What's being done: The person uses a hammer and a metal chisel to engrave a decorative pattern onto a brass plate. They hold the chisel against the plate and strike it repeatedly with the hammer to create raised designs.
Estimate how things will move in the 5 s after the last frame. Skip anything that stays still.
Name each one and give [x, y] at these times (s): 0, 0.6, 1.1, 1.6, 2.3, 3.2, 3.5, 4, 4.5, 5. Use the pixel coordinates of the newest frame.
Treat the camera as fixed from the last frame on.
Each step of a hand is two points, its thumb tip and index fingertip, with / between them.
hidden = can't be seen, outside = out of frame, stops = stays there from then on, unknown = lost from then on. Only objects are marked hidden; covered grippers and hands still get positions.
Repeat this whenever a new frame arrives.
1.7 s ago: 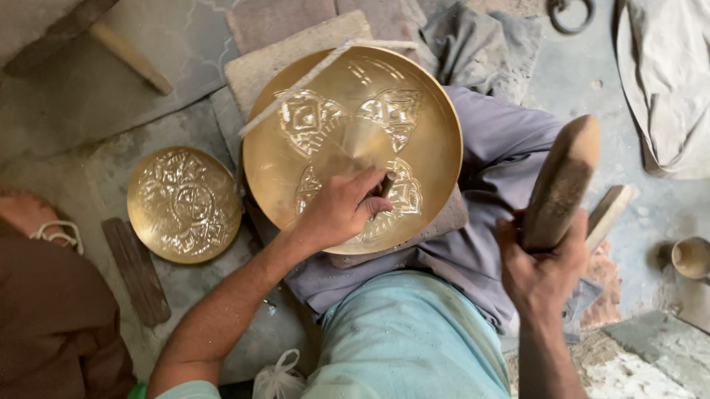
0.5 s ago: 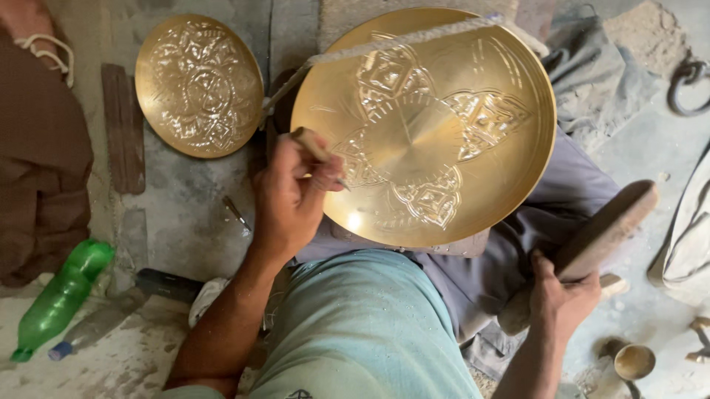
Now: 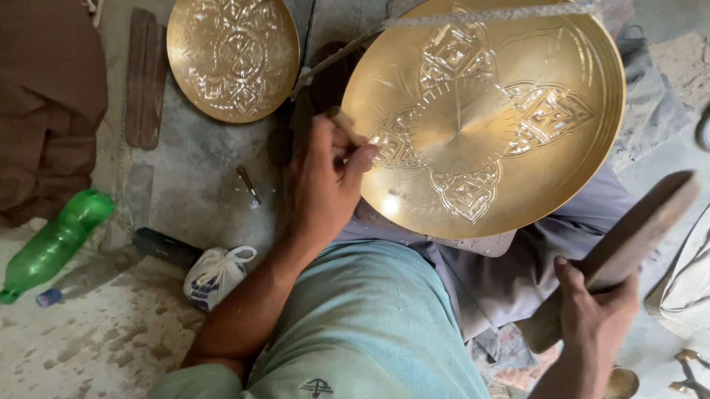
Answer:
wooden striking stick: [610, 260] [523, 106] [484, 90] [470, 89] [469, 100] [458, 79] [454, 67] [447, 85] [440, 114] [446, 125]
small metal chisel: [355, 135] [362, 129] [370, 127] [370, 131] [372, 131] [367, 140] [368, 144] [366, 147] [365, 151] [369, 160]
left hand: [370, 149]/[348, 132] [380, 143]/[359, 114] [382, 142]/[364, 112] [384, 146]/[364, 118] [385, 147]/[367, 122] [385, 154]/[362, 127] [387, 158]/[364, 137] [385, 159]/[362, 144] [385, 163]/[363, 148] [386, 168]/[364, 160]
right hand: [564, 260]/[590, 260] [552, 159]/[580, 98] [553, 117]/[542, 39] [548, 104]/[524, 35] [548, 141]/[530, 65] [540, 114]/[511, 49] [530, 114]/[502, 29] [535, 127]/[484, 54] [514, 130]/[468, 64] [499, 126]/[479, 78]

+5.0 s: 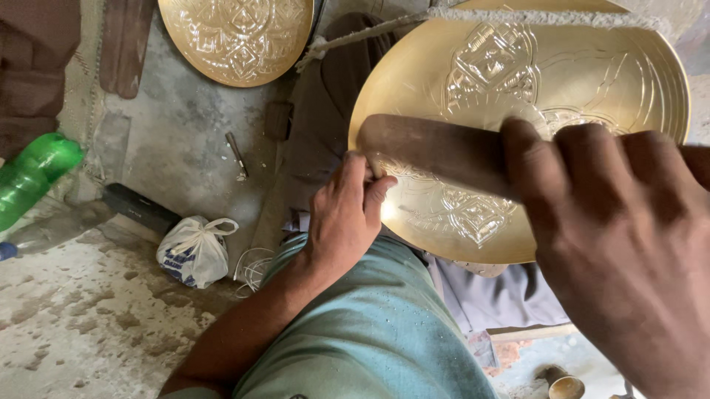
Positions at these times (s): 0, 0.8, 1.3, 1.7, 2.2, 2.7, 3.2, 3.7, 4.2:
wooden striking stick: [477, 158] [466, 164] [468, 166] [436, 147] [429, 172] [547, 211] [554, 197] [524, 116] [537, 110]
small metal chisel: [376, 168] [376, 181] [375, 183] [373, 185] [357, 172] [337, 156] [384, 132] stops
left hand: [394, 180]/[370, 167] [395, 189]/[371, 178] [394, 193]/[369, 189] [394, 201]/[372, 197] [395, 205]/[375, 200] [363, 170]/[343, 155] [396, 153]/[382, 114] [395, 153]/[383, 120] [396, 151]/[380, 123]
right hand: [538, 173]/[530, 113] [537, 178]/[525, 116] [534, 188]/[525, 123] [517, 183]/[510, 118] [520, 189]/[504, 125] [606, 256]/[610, 195] [616, 249]/[607, 181] [587, 181]/[595, 102] [589, 186]/[576, 116]

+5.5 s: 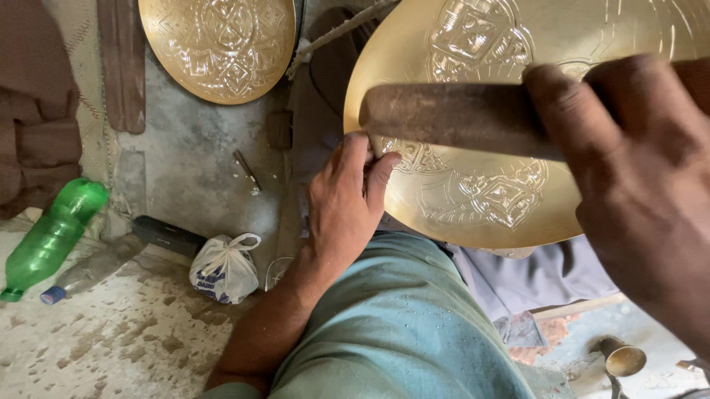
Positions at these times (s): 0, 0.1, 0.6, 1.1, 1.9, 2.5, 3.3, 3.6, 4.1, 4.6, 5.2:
wooden striking stick: [505, 119] [494, 90] [481, 97] [480, 90] [469, 86] [466, 156] [644, 152] [669, 293] [629, 340] outside outside
small metal chisel: [375, 145] [373, 143] [373, 148] [372, 152] [380, 166] [380, 185] [297, 185] [291, 112] outside [330, 18] [267, 111]
white knotted rope: [349, 24] [349, 24] [349, 24] [349, 24] [349, 24] [349, 24] [349, 24] [332, 54] outside [568, 126] outside
left hand: [394, 157]/[371, 145] [397, 158]/[373, 154] [396, 161]/[372, 156] [394, 165]/[371, 163] [403, 177]/[381, 178] [407, 190]/[384, 192] [321, 184]/[300, 175] [322, 100]/[306, 56] outside [365, 57]/outside [280, 119]/[273, 101]
right hand: [578, 135]/[547, 39] [581, 136]/[543, 36] [572, 141]/[538, 63] [569, 134]/[540, 61] [551, 134]/[531, 48] [537, 153]/[507, 84] [619, 211]/[695, 167] [615, 286]/[641, 290] [591, 316]/[607, 321] [596, 376]/[601, 372] [590, 370]/[591, 373]

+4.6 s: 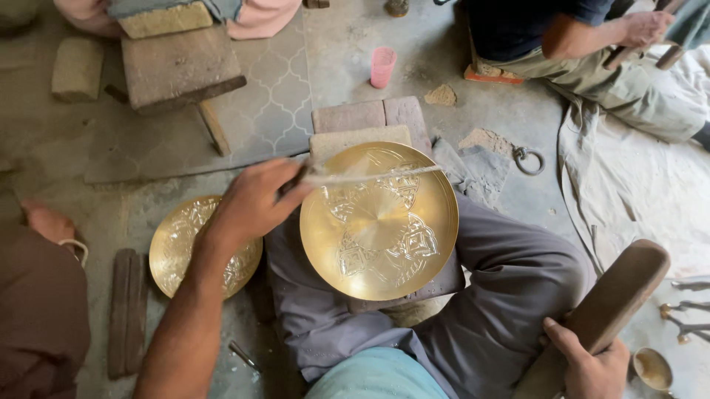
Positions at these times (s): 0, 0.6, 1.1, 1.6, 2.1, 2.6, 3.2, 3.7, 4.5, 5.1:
wooden striking stick: [593, 321] [579, 312] [569, 308] [576, 295] [579, 282] [461, 212] [510, 231] [542, 257] [533, 258] [516, 277]
small metal chisel: [295, 180] [264, 263] [368, 200] [314, 231] [273, 256] [295, 253] [328, 245] [439, 247] [443, 259] [440, 265]
large engraved brass plate: [379, 221] [379, 221] [379, 221] [379, 221] [379, 221] [381, 210] stops
white knotted rope: [377, 175] [318, 180] [423, 171] [350, 191] [357, 194] [365, 187] [370, 184] stops
left hand: [310, 184]/[302, 171] [274, 264]/[266, 257] [380, 211]/[376, 203] [249, 230]/[240, 225] [287, 248]/[275, 251] [308, 253]/[300, 253] [343, 245]/[336, 244] [440, 264]/[440, 242] [434, 270]/[440, 258] [426, 266]/[441, 260]
right hand: [553, 325]/[560, 326] [537, 316]/[546, 322] [536, 306]/[552, 310] [546, 291]/[555, 295] [551, 282]/[562, 289] [444, 237]/[470, 233] [479, 251]/[496, 247] [518, 286]/[537, 273] [517, 283]/[522, 262] [513, 298]/[516, 275]

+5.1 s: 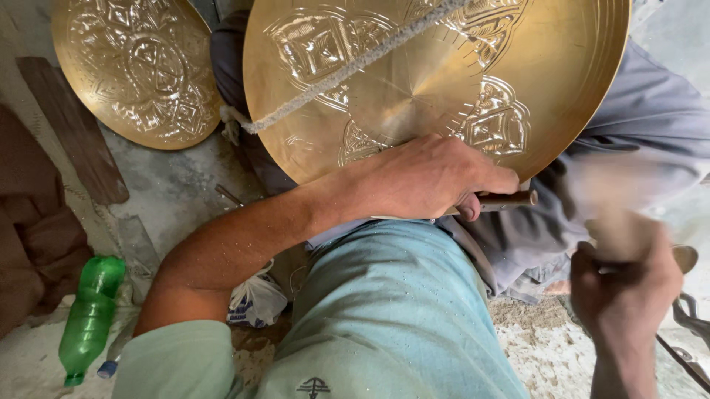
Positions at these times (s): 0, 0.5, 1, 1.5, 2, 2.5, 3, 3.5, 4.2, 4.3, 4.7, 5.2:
wooden striking stick: [616, 222] [579, 234] [561, 238] [556, 257] [557, 276] [556, 245] [605, 208] [612, 205] [708, 153] [706, 163] [701, 159] outside
small metal chisel: [499, 202] [491, 206] [479, 210] [470, 218] [460, 223] [463, 210] [233, 181] [290, 181] [281, 177] [295, 174] [257, 143] [349, 132]
left hand: [473, 194]/[504, 195] [462, 197]/[490, 197] [453, 194]/[474, 199] [442, 205]/[461, 208] [433, 212]/[437, 210] [442, 203]/[461, 197] [261, 185]/[236, 169] [315, 185]/[299, 176] [306, 186]/[292, 178] [317, 178]/[302, 173] [286, 155]/[261, 143] [375, 146]/[343, 123]
right hand: [590, 247]/[619, 221] [570, 247]/[603, 226] [550, 256]/[584, 244] [537, 259]/[572, 250] [522, 269]/[540, 264] [526, 254]/[551, 242] [560, 219]/[579, 213] [562, 214]/[585, 205] [635, 166]/[663, 156] [635, 180]/[656, 173] [626, 182]/[640, 173] [634, 154]/[678, 113]

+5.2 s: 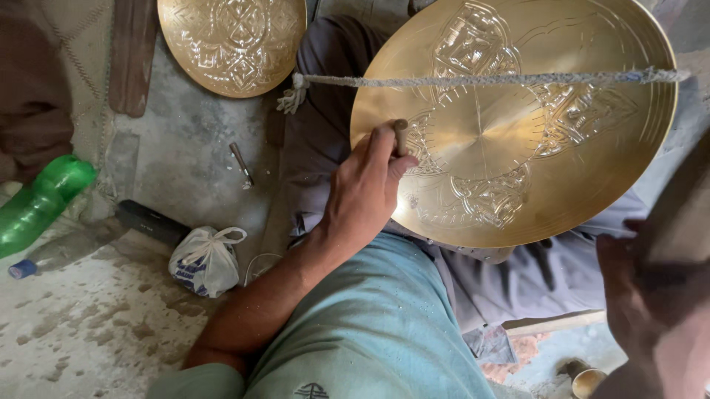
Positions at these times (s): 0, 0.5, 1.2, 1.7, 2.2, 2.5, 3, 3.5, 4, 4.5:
wooden striking stick: [679, 216] [519, 121] [492, 112] [483, 122] [475, 130] [453, 128] [437, 151] [479, 200] [605, 245] [525, 240]
small metal chisel: [399, 140] [394, 141] [387, 146] [387, 154] [385, 162] [382, 169] [378, 195] [407, 180] [440, 162] [456, 188]
left hand: [414, 159]/[398, 130] [409, 159]/[393, 137] [408, 165]/[385, 146] [408, 172]/[386, 159] [409, 175]/[386, 172] [407, 181]/[382, 178] [407, 187]/[385, 185] [392, 182]/[377, 166] [427, 176]/[452, 146] [429, 177]/[466, 173]
right hand: [602, 248]/[640, 229] [595, 158]/[587, 87] [562, 150]/[566, 79] [569, 152]/[554, 85] [567, 150]/[543, 89] [552, 149]/[535, 89] [542, 186]/[515, 115] [577, 217]/[544, 155] [576, 291]/[628, 246] [541, 291]/[584, 264]

